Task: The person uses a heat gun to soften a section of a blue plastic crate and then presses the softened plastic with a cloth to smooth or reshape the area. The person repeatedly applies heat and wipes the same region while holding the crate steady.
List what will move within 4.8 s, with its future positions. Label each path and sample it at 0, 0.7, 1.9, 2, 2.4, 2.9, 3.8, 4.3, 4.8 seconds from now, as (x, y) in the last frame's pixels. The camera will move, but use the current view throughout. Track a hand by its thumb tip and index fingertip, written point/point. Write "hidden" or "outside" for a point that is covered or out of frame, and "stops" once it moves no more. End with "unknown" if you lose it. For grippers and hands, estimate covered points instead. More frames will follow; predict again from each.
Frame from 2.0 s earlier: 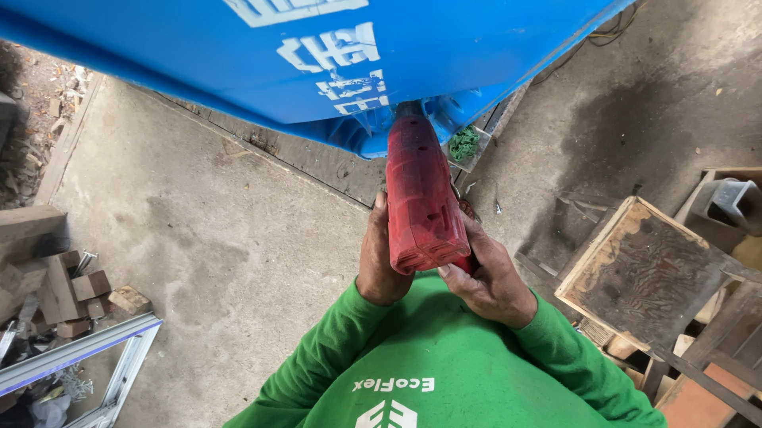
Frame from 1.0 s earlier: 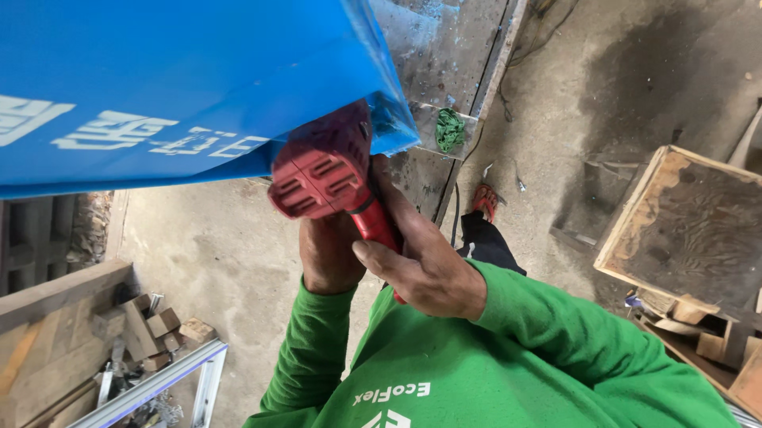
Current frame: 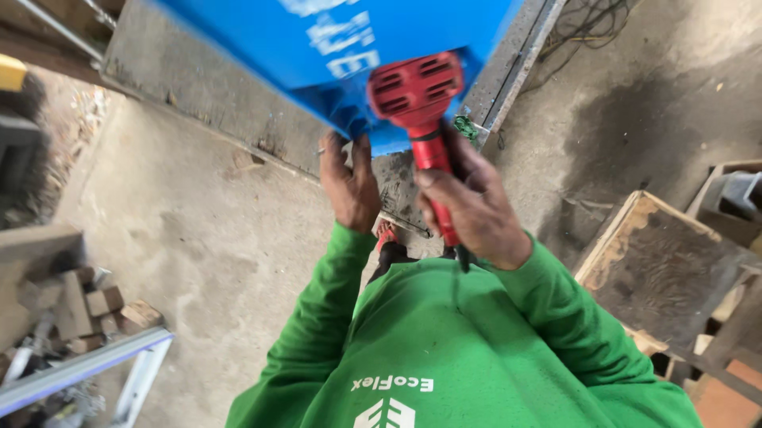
red heat gun: (419, 113) (420, 116) (427, 115) (428, 117) (426, 117) (456, 161) (482, 149) (485, 172) (478, 162)
green cloth: (466, 127) (466, 127) (466, 127) (466, 127) (466, 127) (466, 127) (414, 156) (374, 180) (370, 156)
left hand: (359, 138)/(353, 121) (365, 137)/(345, 108) (367, 138)/(346, 107) (366, 138)/(345, 107) (367, 137)/(345, 106) (373, 165)/(360, 156) (480, 148)/(479, 128) (382, 190)/(362, 165) (380, 171)/(370, 148)
right hand: (423, 177)/(417, 127) (429, 174)/(421, 149) (443, 185)/(432, 156) (446, 189)/(433, 156) (445, 191)/(432, 155) (467, 236)/(458, 190) (504, 232)/(487, 199) (498, 251)/(479, 229) (491, 245)/(476, 218)

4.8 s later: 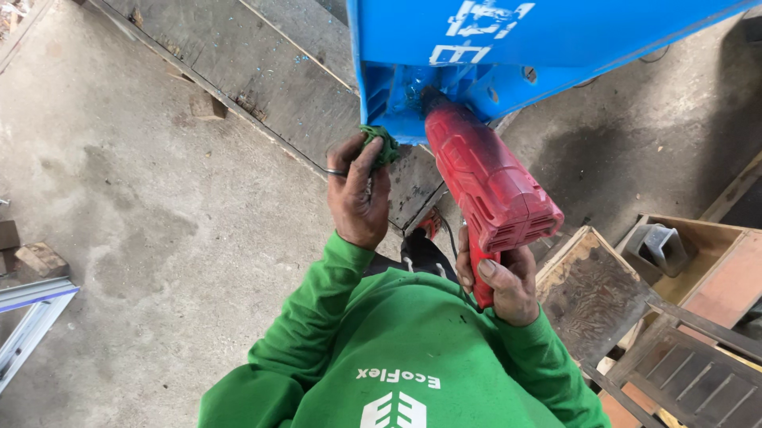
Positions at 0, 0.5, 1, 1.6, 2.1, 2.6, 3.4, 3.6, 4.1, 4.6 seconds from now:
red heat gun: (488, 178) (519, 223) (580, 227) (567, 211) (566, 211) (579, 215) (581, 203) (574, 205) (575, 226) (563, 218)
green cloth: (379, 146) (410, 118) (441, 66) (441, 57) (436, 51) (436, 69) (441, 84) (442, 87) (446, 96) (451, 80)
left hand: (383, 164)/(381, 138) (404, 147)/(406, 114) (414, 107)/(419, 63) (424, 102)/(422, 61) (424, 93)/(421, 49) (425, 104)/(416, 70) (426, 80)/(434, 64) (428, 85)/(433, 67) (429, 107)/(434, 71) (426, 104)/(432, 70)
right hand: (486, 264)/(471, 232) (516, 305)/(501, 276) (560, 298)/(556, 299) (559, 286)/(551, 277) (552, 287)/(541, 269) (560, 291)/(547, 269) (558, 279)/(546, 254) (548, 282)/(538, 259) (546, 293)/(536, 269) (538, 293)/(526, 266)

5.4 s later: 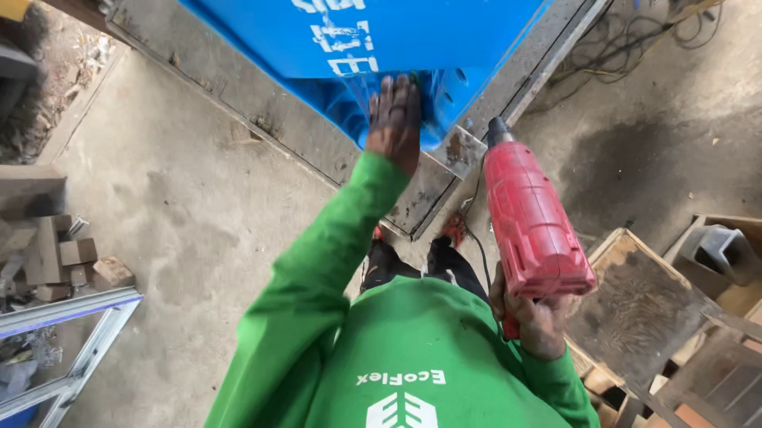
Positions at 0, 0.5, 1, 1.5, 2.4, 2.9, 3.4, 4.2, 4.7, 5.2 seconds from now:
red heat gun: (532, 216) (535, 206) (534, 233) (526, 243) (450, 260) (425, 230) (423, 223) (422, 208) (420, 198) (420, 193)
green cloth: (416, 86) (401, 105) (407, 188) (409, 125) (386, 185) (370, 189) (369, 184) stops
left hand: (408, 127)/(412, 93) (405, 130)/(395, 104) (392, 211)/(397, 178) (400, 153)/(406, 122) (376, 192)/(378, 176) (355, 190)/(360, 181) (355, 181)/(359, 162) (362, 177)/(355, 152) stops
right hand: (509, 299)/(505, 283) (520, 290)/(508, 270) (512, 305)/(508, 277) (503, 316)/(500, 286) (473, 351)/(481, 285) (442, 309)/(438, 265) (438, 303)/(433, 262) (433, 285)/(436, 242) (432, 275)/(433, 231) (427, 268)/(432, 222)

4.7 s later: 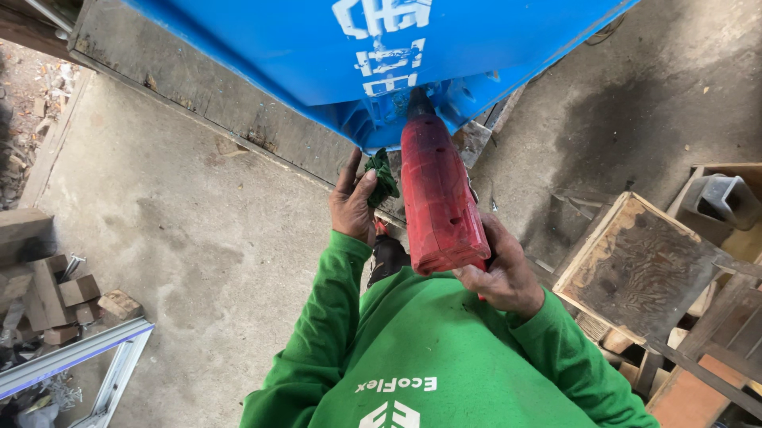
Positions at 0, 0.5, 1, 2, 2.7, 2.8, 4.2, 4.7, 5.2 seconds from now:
red heat gun: (439, 190) (441, 186) (419, 227) (432, 205) (431, 190) (429, 192) (549, 230) (551, 229) (544, 233)
green cloth: (381, 176) (378, 178) (373, 183) (377, 186) (379, 182) (377, 184) (411, 92) (415, 93) (422, 149)
left hand: (372, 175)/(359, 147) (371, 179)/(357, 152) (368, 184)/(361, 161) (368, 184)/(365, 164) (366, 183)/(366, 166) (363, 183)/(363, 166) (412, 125)/(414, 96) (412, 105)/(417, 94) (420, 175)/(427, 158)
right hand: (463, 270)/(457, 224) (460, 264)/(456, 215) (452, 302)/(443, 250) (456, 280)/(450, 238) (455, 267)/(449, 224) (455, 270)/(447, 224) (548, 310)/(545, 297) (549, 301)/(551, 300) (543, 310)/(541, 319)

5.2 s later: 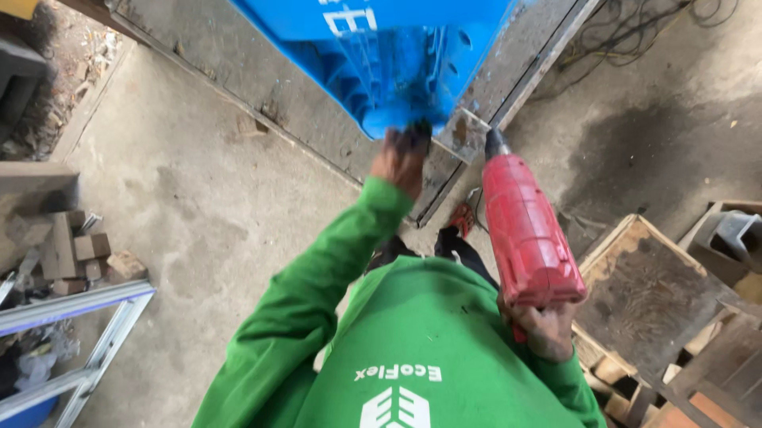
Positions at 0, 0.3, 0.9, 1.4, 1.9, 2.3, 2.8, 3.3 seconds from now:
red heat gun: (526, 226) (535, 231) (504, 238) (559, 237) outside outside outside outside
green cloth: (418, 132) (410, 118) (414, 106) (438, 186) (500, 149) (505, 90) (499, 55) (513, 19)
left hand: (413, 157)/(422, 141) (402, 138)/(410, 118) (412, 132)/(423, 111) (425, 180)/(432, 170) (481, 141)/(488, 137) (493, 90)/(494, 86) (488, 54)/(489, 53) (509, 22)/(503, 20)
right hand: (515, 300)/(513, 310) (519, 303)/(515, 301) (490, 315)/(489, 313) (536, 307)/(540, 304) outside/(746, 185) outside/(685, 74) outside outside

